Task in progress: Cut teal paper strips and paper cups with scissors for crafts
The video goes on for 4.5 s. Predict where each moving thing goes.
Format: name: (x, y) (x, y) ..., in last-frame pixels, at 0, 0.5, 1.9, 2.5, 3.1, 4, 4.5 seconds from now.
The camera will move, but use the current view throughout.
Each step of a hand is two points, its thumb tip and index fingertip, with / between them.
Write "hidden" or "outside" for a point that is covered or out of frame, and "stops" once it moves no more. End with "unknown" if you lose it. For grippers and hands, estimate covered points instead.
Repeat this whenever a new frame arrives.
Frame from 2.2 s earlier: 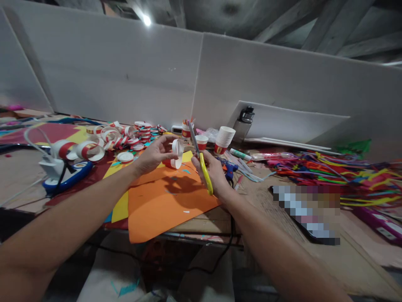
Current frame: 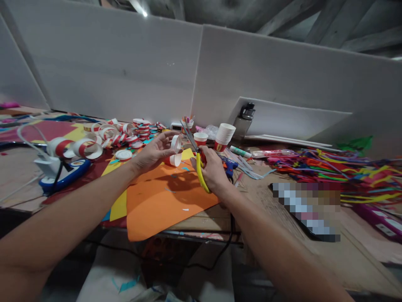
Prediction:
left hand: (177, 151)/(179, 135) (171, 138)/(177, 135) (167, 129)/(178, 150) (165, 130)/(177, 152) (175, 149)/(180, 136) (176, 152)/(178, 140) (176, 152)/(179, 134)

